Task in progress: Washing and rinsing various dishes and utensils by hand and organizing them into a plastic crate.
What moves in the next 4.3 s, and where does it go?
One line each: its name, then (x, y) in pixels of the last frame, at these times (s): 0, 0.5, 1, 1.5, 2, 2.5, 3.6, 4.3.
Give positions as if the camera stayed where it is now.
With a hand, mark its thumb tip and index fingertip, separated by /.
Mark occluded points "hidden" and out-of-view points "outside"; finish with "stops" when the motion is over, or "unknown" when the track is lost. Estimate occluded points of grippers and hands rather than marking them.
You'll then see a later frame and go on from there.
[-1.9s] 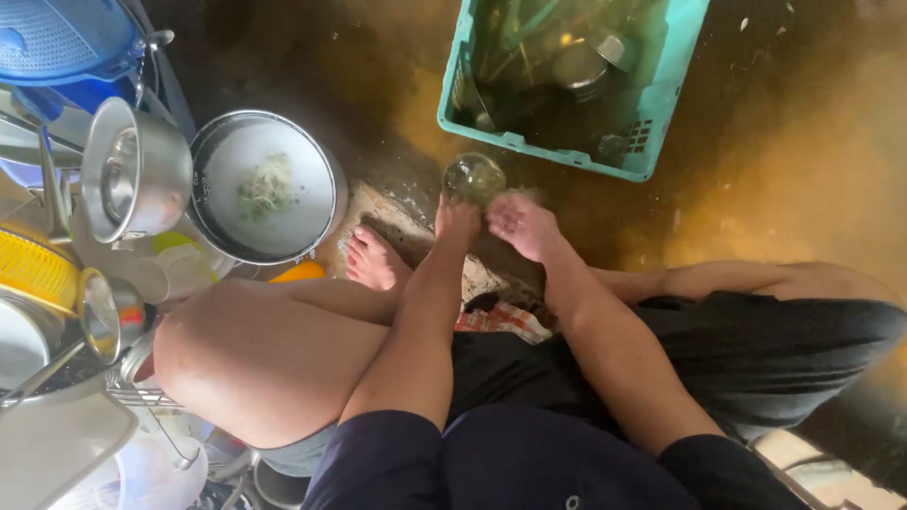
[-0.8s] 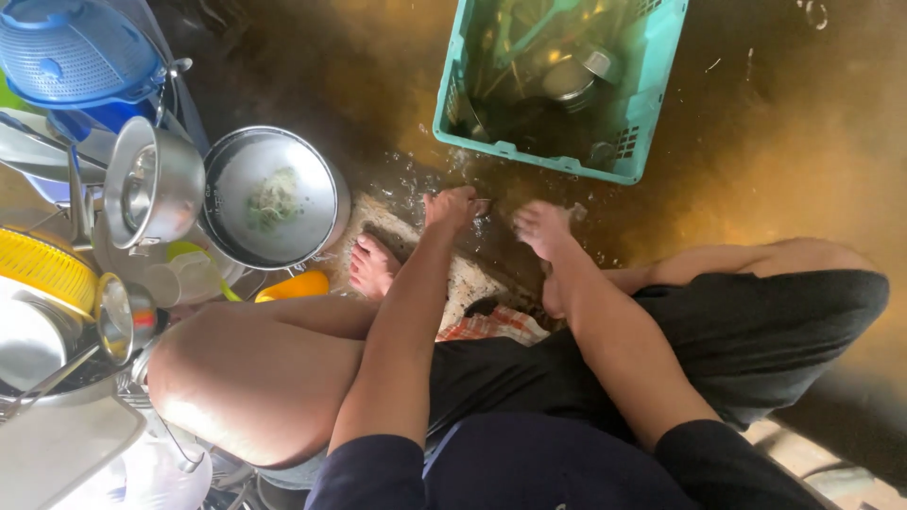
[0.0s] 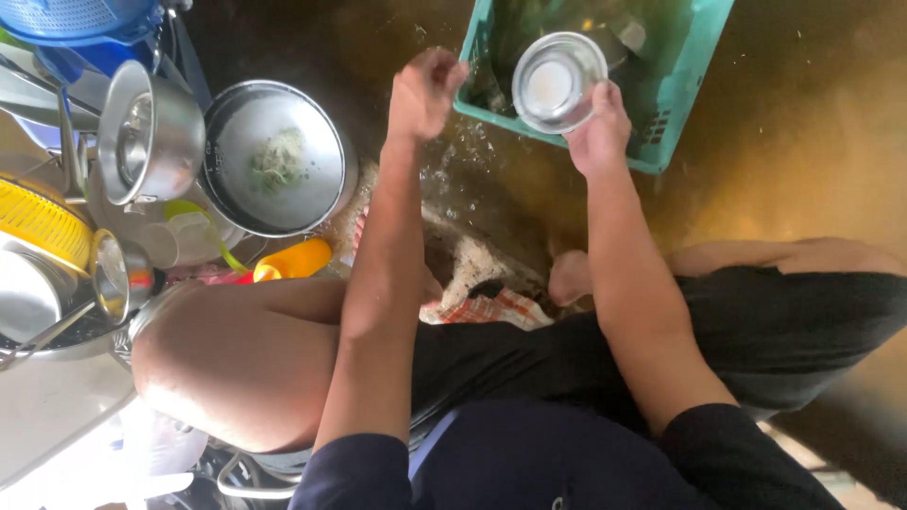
small steel bowl: (558, 82) (549, 93) (545, 102) stops
left hand: (464, 70)/(455, 70) (310, 83)/(291, 45) (247, 171)/(219, 149) (224, 160)/(206, 128) (233, 163)/(218, 122) (258, 143)/(246, 100) (265, 140)/(256, 95) (268, 137)/(259, 95)
right hand: (604, 85)/(593, 78) (581, 87)/(571, 95) (593, 88)/(607, 76) (520, 81)/(520, 67) (498, 59)/(502, 70) (504, 47)/(544, 54) (525, 90)/(527, 95) (531, 67)/(531, 66)

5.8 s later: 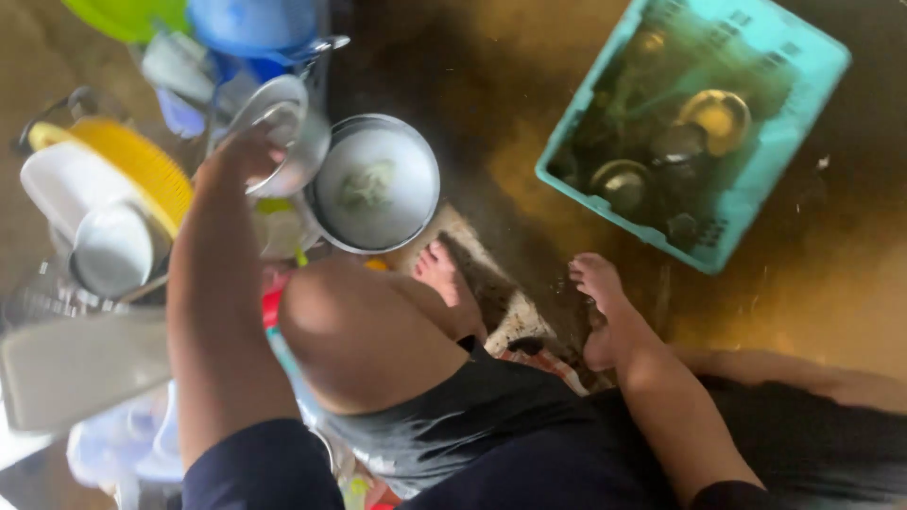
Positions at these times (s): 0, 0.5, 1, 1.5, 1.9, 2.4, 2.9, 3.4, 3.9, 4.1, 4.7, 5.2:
small steel bowl: (621, 186) (621, 186) (621, 186) (621, 186) (621, 186) (621, 186) (647, 180) (641, 185) (639, 175) (638, 175) (626, 178) (626, 178)
small steel bowl: (278, 127) (278, 143) (281, 152) (222, 73) (511, 198) (580, 249) (559, 246) (561, 249) (565, 249) (564, 251) (570, 254) (564, 268)
round steel container: (680, 147) (680, 147) (680, 147) (680, 147) (680, 147) (680, 147) (706, 138) (693, 141) stops
left hand: (238, 178)/(268, 161) (263, 177)/(280, 175) (272, 171)/(280, 165) (200, 56)/(202, 62) (475, 199)/(522, 190) (576, 274)/(572, 275) (546, 267)/(539, 274) (548, 265)/(543, 274) (552, 268)/(549, 276) (554, 267)/(555, 272) (568, 264)/(568, 264) (564, 271)/(561, 275)
right hand: (577, 263)/(576, 259) (578, 271)/(574, 269) (575, 268)/(570, 266) (582, 269)/(580, 268) (665, 177)/(666, 172) (655, 180)/(656, 162) (675, 181)/(683, 173) (707, 191)/(742, 169) (644, 192)/(669, 176) (641, 194)/(665, 168) (623, 271)/(623, 273) (594, 257)/(586, 256)

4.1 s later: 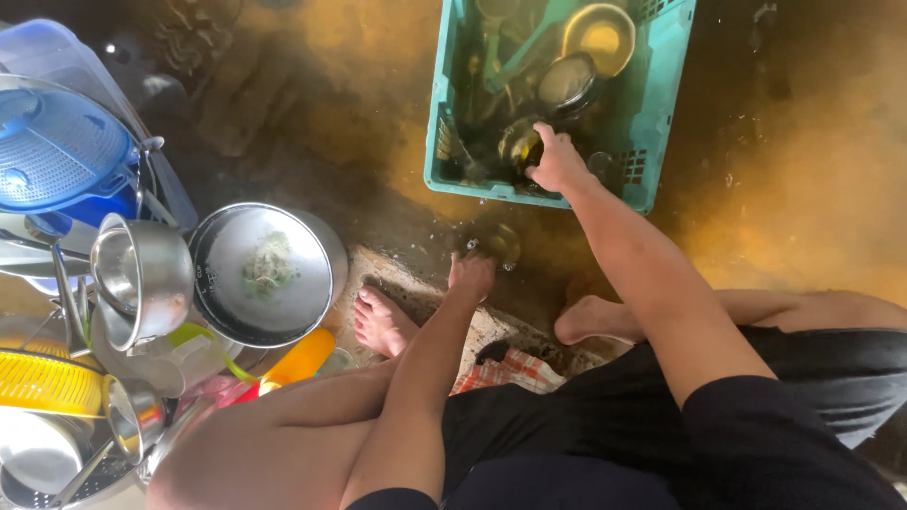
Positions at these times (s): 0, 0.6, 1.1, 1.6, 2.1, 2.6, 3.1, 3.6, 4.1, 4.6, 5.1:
small steel bowl: (489, 246) (493, 252) (491, 272) (510, 259) (531, 155) (542, 148) (536, 154) stops
small steel bowl: (115, 269) (115, 269) (115, 269) (115, 269) (115, 269) (115, 269) (115, 269) (115, 269) (151, 271) (176, 272) (5, 262)
left hand: (485, 269)/(490, 270) (495, 264)/(496, 262) (491, 276)/(492, 278) (503, 254)/(499, 252) (516, 152)/(522, 146) (530, 152)/(530, 145) (495, 170)/(490, 168) (308, 181)/(302, 179) (161, 278)/(158, 273) (195, 279)/(204, 241) (1, 238)/(10, 259)
right hand: (531, 168)/(542, 130) (549, 248)/(551, 248) (513, 249)/(508, 248) (523, 226)/(513, 234) (553, 245)/(552, 242) (548, 255)/(549, 252) (536, 255)/(539, 253) (507, 251)/(505, 251) (494, 267)/(491, 266) (502, 268)/(505, 263) (501, 256)/(500, 258)

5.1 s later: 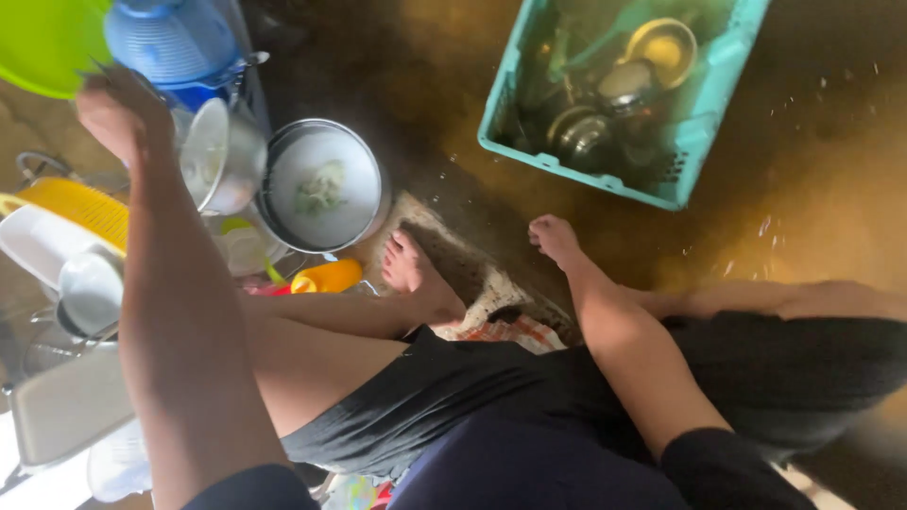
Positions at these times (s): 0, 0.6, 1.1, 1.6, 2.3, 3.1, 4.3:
small steel bowl: (120, 88) (525, 202) (531, 208) (557, 214) (552, 111) (535, 104) hidden
left hand: (126, 64)/(126, 86) (516, 232)/(515, 234) (525, 231)/(522, 239) (535, 225)/(531, 228) (550, 114)/(553, 119) (551, 144)/(546, 145) (334, 193)/(326, 179)
right hand: (534, 225)/(532, 228) (614, 230)/(615, 235) (594, 224)/(587, 220) (581, 200)/(568, 208) (585, 220)/(582, 218) (588, 229)/(590, 232) (549, 229)/(551, 226)

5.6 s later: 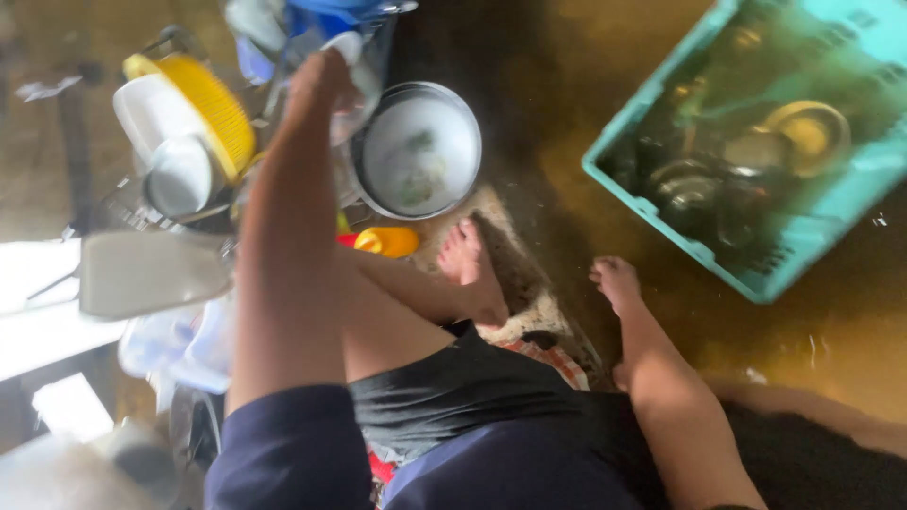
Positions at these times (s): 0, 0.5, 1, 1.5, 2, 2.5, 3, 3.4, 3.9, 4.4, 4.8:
aluminium pot: (347, 88) (575, 206) (623, 241) (626, 252) (622, 242) (620, 255) (717, 211) (721, 131) (709, 144) (714, 115) (714, 115)
left hand: (354, 96)/(338, 82) (574, 229)/(585, 224) (599, 278)/(593, 281) (605, 290)/(604, 289) (602, 275)/(599, 275) (605, 284)/(604, 272) (687, 174)/(716, 163) (678, 98)/(675, 100) (664, 130)/(649, 154) (665, 134)/(652, 143) (445, 59)/(438, 51)
right hand: (600, 265)/(596, 262) (617, 267)/(617, 266) (693, 272)/(677, 274) (686, 316)/(686, 320) (687, 310)/(687, 311) (669, 262)/(654, 262) (658, 281)/(648, 277) (639, 273)/(640, 276) (636, 281)/(635, 285) (629, 269)/(630, 271) (607, 260)/(603, 258)

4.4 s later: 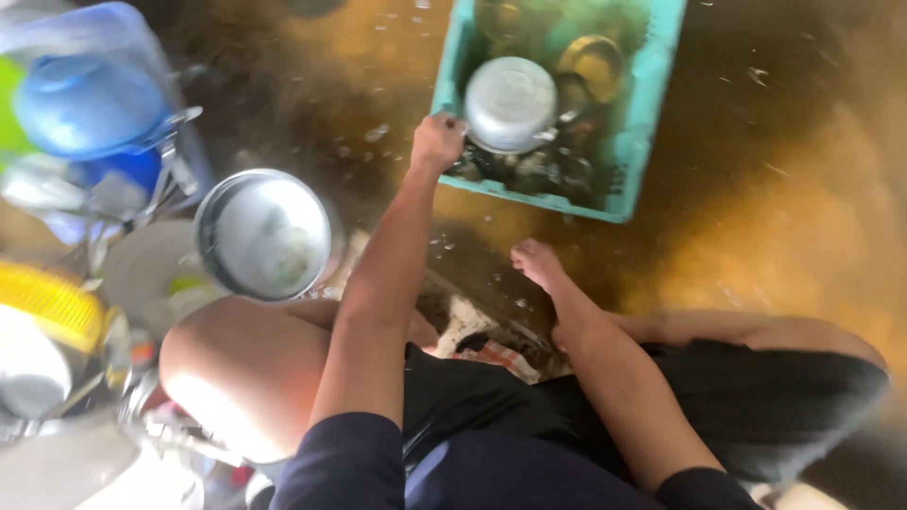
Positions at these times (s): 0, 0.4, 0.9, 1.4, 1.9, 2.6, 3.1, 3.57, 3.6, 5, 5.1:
blue plastic colander: (89, 103) (89, 103) (89, 103) outside (197, 42) (348, 100) (367, 87) (396, 21) (398, 22) (506, 52) (506, 52)
left hand: (458, 126)/(456, 137) (207, 164)/(199, 158) (104, 168)/(119, 163) (57, 142)/(53, 135) (173, 65)/(177, 61) (380, 152)/(379, 140) (340, 69)/(344, 79) (327, 28)/(346, 40) (333, 29)/(351, 41) (116, 150)/(93, 141) (107, 149)/(95, 151)
right hand: (509, 247)/(514, 246) (483, 252)/(481, 251) (474, 261)/(474, 261) (491, 267)/(486, 270) (484, 266)/(480, 268) (508, 260)/(511, 262) (495, 260)/(497, 258) (485, 259)/(483, 259) (487, 259)/(484, 259) (494, 264)/(489, 267) (500, 270)/(492, 269)

